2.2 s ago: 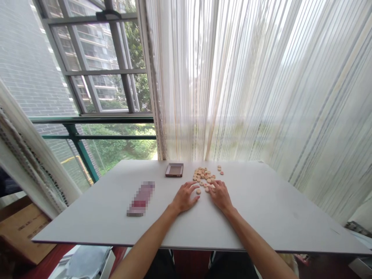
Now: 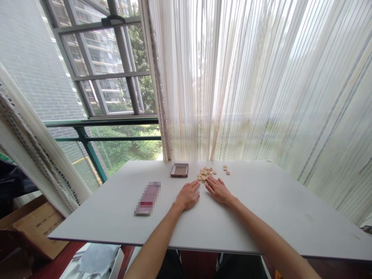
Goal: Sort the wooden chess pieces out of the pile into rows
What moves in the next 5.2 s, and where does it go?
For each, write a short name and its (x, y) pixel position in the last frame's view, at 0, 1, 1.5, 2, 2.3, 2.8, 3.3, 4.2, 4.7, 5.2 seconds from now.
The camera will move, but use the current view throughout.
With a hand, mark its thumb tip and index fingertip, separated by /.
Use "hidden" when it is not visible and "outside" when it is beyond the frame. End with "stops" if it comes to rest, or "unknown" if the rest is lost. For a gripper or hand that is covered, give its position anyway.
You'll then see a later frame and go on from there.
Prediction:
left hand: (199, 193)/(201, 184) (203, 193)/(202, 180) (201, 190)/(195, 180) (200, 191)/(195, 180) (200, 190)/(197, 180) (210, 189)/(204, 178) (207, 182)/(203, 175) (205, 186)/(197, 175) (204, 182)/(201, 173) (205, 183)/(202, 173)
right hand: (207, 187)/(205, 179) (212, 191)/(211, 182) (209, 183)/(209, 173) (200, 180)/(198, 174) (208, 183)/(206, 176) (222, 173)/(223, 168) (214, 185)/(216, 171) (205, 175)/(203, 171) (208, 175)/(207, 169) (199, 166)/(198, 169)

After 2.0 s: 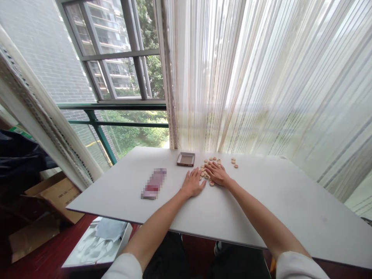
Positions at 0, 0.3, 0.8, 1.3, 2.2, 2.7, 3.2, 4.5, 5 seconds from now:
pile of round wooden chess pieces: (208, 168) (211, 171) (218, 171) (218, 168) (207, 168) (210, 168) (214, 170) (213, 168) (210, 167)
left hand: (206, 181)/(202, 171) (206, 181)/(203, 171) (217, 180)/(212, 169) (214, 173)/(210, 165) (212, 177)/(205, 166) (211, 173)/(209, 164) (212, 174)/(209, 164) (208, 176)/(206, 166) (206, 184)/(208, 176)
right hand: (207, 171)/(205, 164) (215, 174)/(213, 167) (231, 165)/(231, 161) (221, 177)/(224, 163) (212, 166)/(211, 162) (216, 166)/(215, 161) (206, 156)/(206, 159) (219, 174)/(220, 163) (227, 181)/(224, 174)

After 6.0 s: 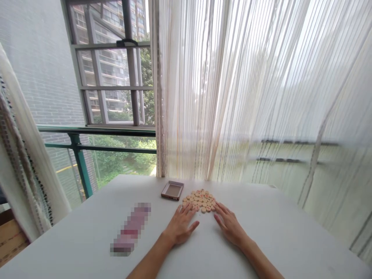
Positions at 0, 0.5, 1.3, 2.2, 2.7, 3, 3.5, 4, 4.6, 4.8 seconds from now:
single round wooden chess piece: hidden hidden hidden (222, 207) (218, 205) (223, 211) (208, 222) (202, 222) stops
left hand: (198, 223)/(199, 209) (195, 220)/(195, 207) (203, 207)/(200, 196) (195, 219)/(197, 212) (192, 218)/(195, 213) (192, 219)/(195, 215) (198, 216)/(199, 219) (202, 219)/(202, 222) (201, 225)/(202, 220) (201, 226)/(202, 220)
right hand: (217, 216)/(213, 205) (222, 204)/(218, 198) (213, 207)/(213, 196) (225, 213)/(221, 209) (217, 206)/(219, 209) (221, 212)/(221, 211) (208, 225)/(204, 220) (204, 223)/(201, 220) (203, 227)/(202, 220) (203, 228)/(203, 223)

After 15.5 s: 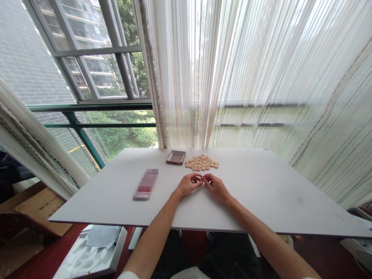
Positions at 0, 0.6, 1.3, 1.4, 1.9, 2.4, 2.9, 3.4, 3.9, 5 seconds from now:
single round wooden chess piece: (203, 179) (202, 181) (204, 180) (204, 179) (204, 178) (221, 173) (223, 177) stops
right hand: (205, 180)/(203, 179) (203, 181)/(204, 181) (206, 179)/(204, 179) (205, 179)/(204, 178) (204, 180)/(203, 177) (221, 174)/(219, 173) (224, 175)/(223, 175) (223, 176)/(221, 177) (223, 173)/(221, 173) (232, 171)/(227, 171)

